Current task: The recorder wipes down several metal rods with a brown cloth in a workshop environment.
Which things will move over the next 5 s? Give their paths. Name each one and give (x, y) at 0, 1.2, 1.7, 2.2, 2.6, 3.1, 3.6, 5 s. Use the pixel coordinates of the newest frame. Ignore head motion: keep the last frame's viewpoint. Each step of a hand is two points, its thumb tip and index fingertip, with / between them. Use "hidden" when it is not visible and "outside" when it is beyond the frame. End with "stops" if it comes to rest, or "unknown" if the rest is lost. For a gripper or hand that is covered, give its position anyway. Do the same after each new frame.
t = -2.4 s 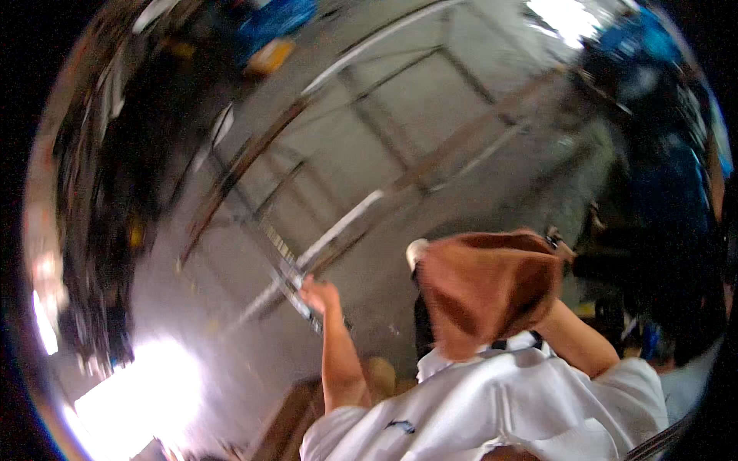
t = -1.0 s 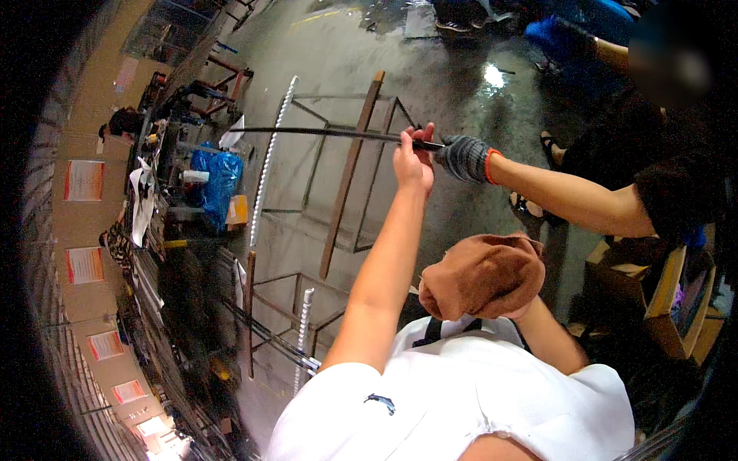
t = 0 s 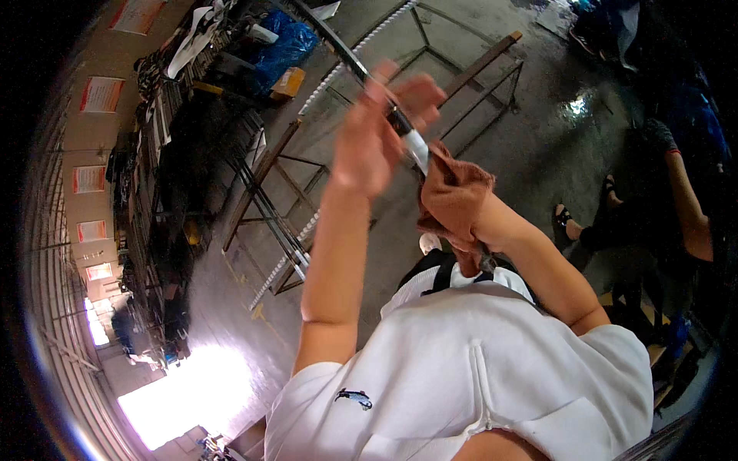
brown cloth: (454, 202) (388, 152) outside (456, 13) (370, 42) (365, 87) (372, 244) (370, 264)
black rod with silver band: (363, 75) (422, 53) (434, 117) (426, 131) (383, 116) (378, 139) (260, 200) (286, 231)
left hand: (381, 80)/(409, 80) (392, 216)/(372, 206) (330, 328)/(323, 334) (351, 344)/(346, 350) (375, 299)/(367, 293) (390, 272)/(368, 263) (344, 256)/(341, 237) (316, 280)/(311, 280)
right hand: (427, 207)/(430, 205) (385, 128)/(386, 133) outside outside outside (351, 39)/(355, 63) (370, 260)/(365, 253) (364, 281)/(361, 256)

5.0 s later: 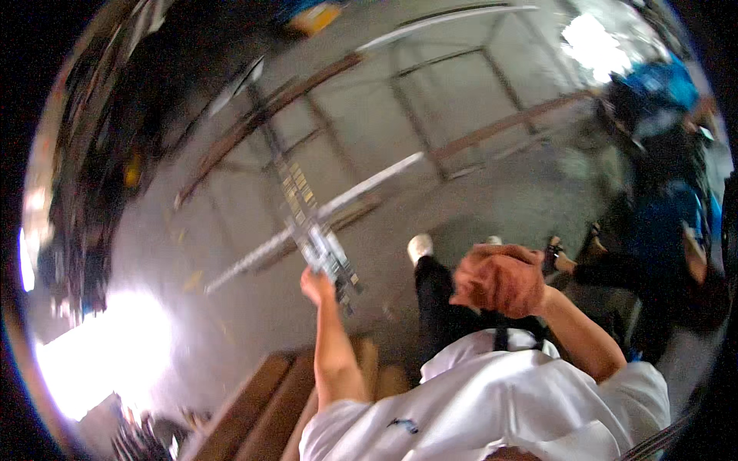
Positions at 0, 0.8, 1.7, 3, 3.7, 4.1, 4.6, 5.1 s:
brown cloth: (498, 280) (647, 265) (665, 257) (621, 261) (688, 264) (683, 267) (664, 269) (664, 316)
black rod with silver band: hidden hidden hidden hidden hidden hidden (714, 162) (700, 186)
left hand: (320, 271)/(311, 269) (590, 194)/(585, 182) unknown
right hand: (484, 299)/(483, 268) (654, 269)/(642, 251) (671, 249)/(664, 235) (633, 244)/(624, 234) (693, 257)/(693, 253) (690, 250)/(690, 246) (672, 254)/(670, 245) (671, 309)/(664, 285)

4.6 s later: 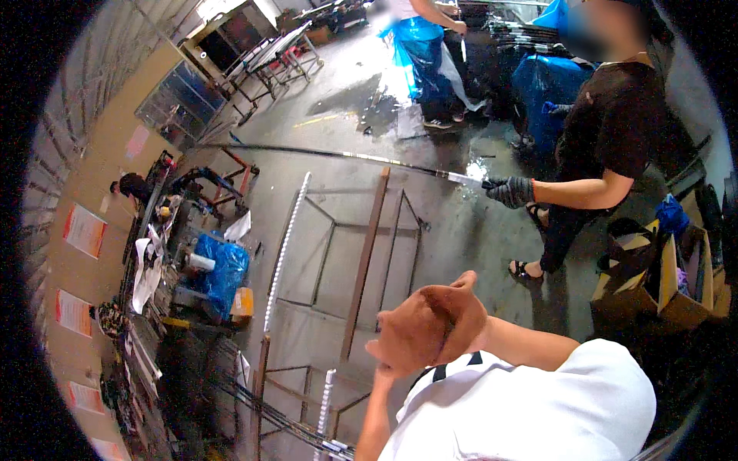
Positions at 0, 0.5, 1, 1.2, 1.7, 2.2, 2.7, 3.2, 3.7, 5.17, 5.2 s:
brown cloth: (429, 328) (527, 315) (512, 227) (429, 263) (368, 355) (372, 303) (340, 265) (325, 149) (323, 158) (396, 401) (395, 404)
black rod with silver band: (363, 158) (384, 205) (305, 245) (280, 266) (233, 320) (244, 272) (320, 260) (326, 272) (314, 291) (239, 426) (236, 432)
left hand: (404, 363)/(400, 362) (447, 210)/(447, 209) (357, 257)/(351, 254) (364, 287)/(357, 282) (311, 317)/(318, 315) (325, 316)/(320, 315) (388, 414)/(378, 424) outside outside (335, 408)/(342, 397) (333, 410)/(342, 400)
right hand: (437, 294)/(409, 309) (528, 298)/(489, 299) (523, 199)/(492, 205) (418, 248)/(406, 260) (353, 369)/(362, 367) (354, 307)/(348, 309) (333, 228)/(327, 239) (303, 116)/(299, 129) (296, 120)/(297, 125) (398, 410)/(384, 411) (400, 419)/(383, 420)

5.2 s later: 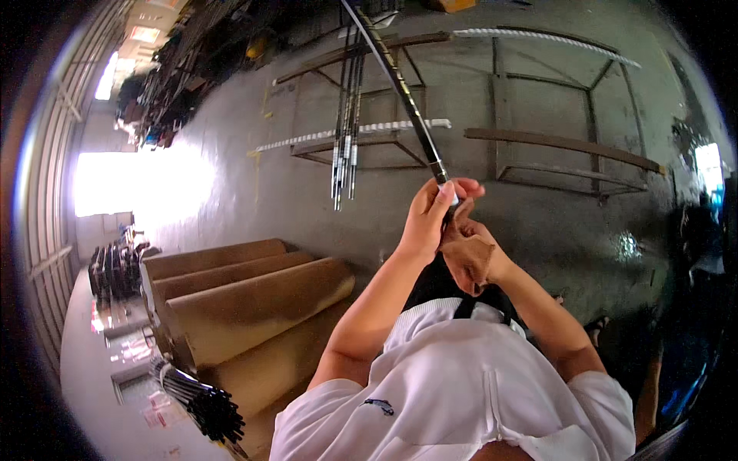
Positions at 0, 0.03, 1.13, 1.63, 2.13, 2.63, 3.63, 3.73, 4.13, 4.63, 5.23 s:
brown cloth: (466, 251) (464, 253) (432, 183) (440, 175) (491, 193) (432, 161) (410, 157) (413, 162) (397, 145) (525, 279) (558, 399)
black rod with silver band: (398, 83) (378, 81) (304, 96) (308, 105) (308, 105) (308, 105) (308, 105) (308, 105) hidden hidden hidden
black rod with silver band: hidden hidden hidden hidden hidden hidden hidden hidden hidden (651, 189) (639, 177)
left hand: (447, 187)/(461, 186) (442, 184)/(457, 187) (343, 170)/(334, 169) (326, 174)/(324, 177) (328, 200)/(327, 203) (337, 189)/(332, 188) (353, 186)/(344, 182) (350, 190)/(341, 185) (335, 198)/(328, 194) (446, 143)/(443, 142) (624, 212)/(618, 223)
right hand: (453, 256)/(448, 238) (443, 263)/(437, 243) (420, 193)/(432, 176) (428, 193)/(439, 170) (458, 211)/(452, 180) (410, 174)/(416, 151) (388, 167)/(400, 151) (391, 172)/(399, 154) (373, 157)/(394, 139) (555, 288)/(556, 253) (584, 394)/(586, 375)

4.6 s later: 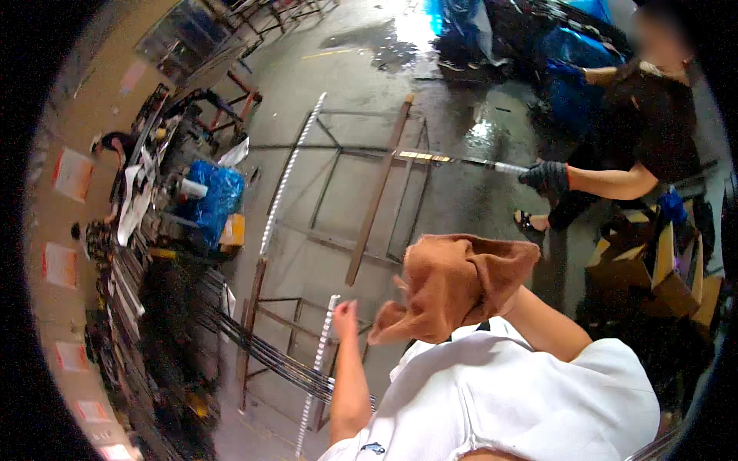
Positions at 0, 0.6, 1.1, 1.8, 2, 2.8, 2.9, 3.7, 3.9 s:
brown cloth: (459, 285) (591, 234) (445, 236) (443, 245) (419, 186) (433, 169) (442, 146) (449, 74) (466, 23)
black rod with silver band: (409, 154) (398, 167) (312, 164) (286, 169) (342, 145) (449, 119) (453, 127) (457, 152) (475, 136)
left hand: (353, 303)/(352, 304) (431, 175)/(441, 181) (355, 178)/(367, 196) (335, 206)/(340, 212) (384, 215)/(386, 222) (423, 327)/(407, 322) (418, 346)/(402, 342) (409, 406)/(400, 410) (419, 400)/(409, 403)
right hand: (471, 260)/(446, 252) (589, 207)/(574, 205) (415, 259)/(398, 241) (442, 227)/(429, 234) (442, 175)/(421, 184) (438, 133)/(430, 145) (447, 108)/(438, 119) (459, 31)/(448, 37) outside/(467, 4)

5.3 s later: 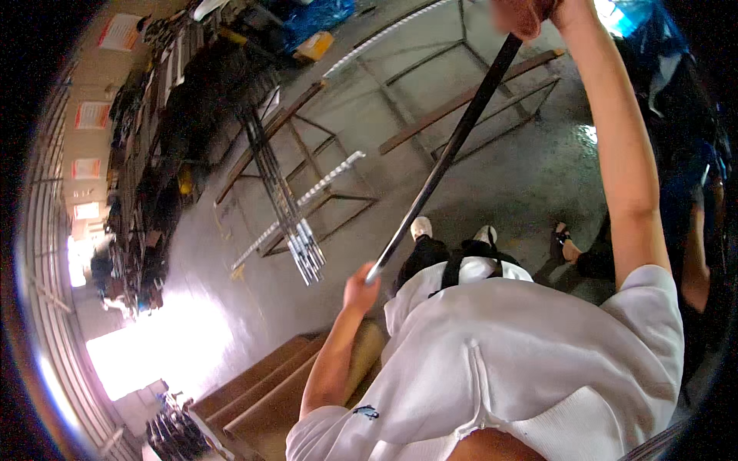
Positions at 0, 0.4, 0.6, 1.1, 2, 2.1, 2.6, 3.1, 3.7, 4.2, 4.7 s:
brown cloth: (519, 16) (390, 178) (410, 163) (402, 248) (446, 241) (446, 242) (431, 224) (454, 234) (576, 242) (470, 132) (435, 114)
black rod with silver band: (475, 109) (417, 83) (379, 94) (252, 187) (288, 166) (286, 169) hidden hidden hidden hidden hidden
black rod with silver band: hidden hidden hidden hidden hidden hidden hidden (504, 82) (504, 56) (549, 47) (463, 56)
left hand: (376, 278)/(376, 267) (420, 212)/(405, 184) (397, 219)/(384, 184) (315, 204)/(325, 195) (319, 212)/(315, 217) (319, 215)/(312, 220) (339, 230)/(332, 229) (471, 199)/(474, 190) (553, 116)/(549, 116) (476, 167)/(451, 137) (379, 254)/(363, 260)
right hand: outside (378, 157)/(388, 155) (380, 156)/(385, 161) (382, 254)/(400, 252) (445, 214)/(446, 214) (444, 217)/(448, 217) (436, 220)/(431, 207) (484, 257)/(451, 228) (594, 263)/(579, 229) (489, 107)/(477, 113) (447, 58)/(440, 81)

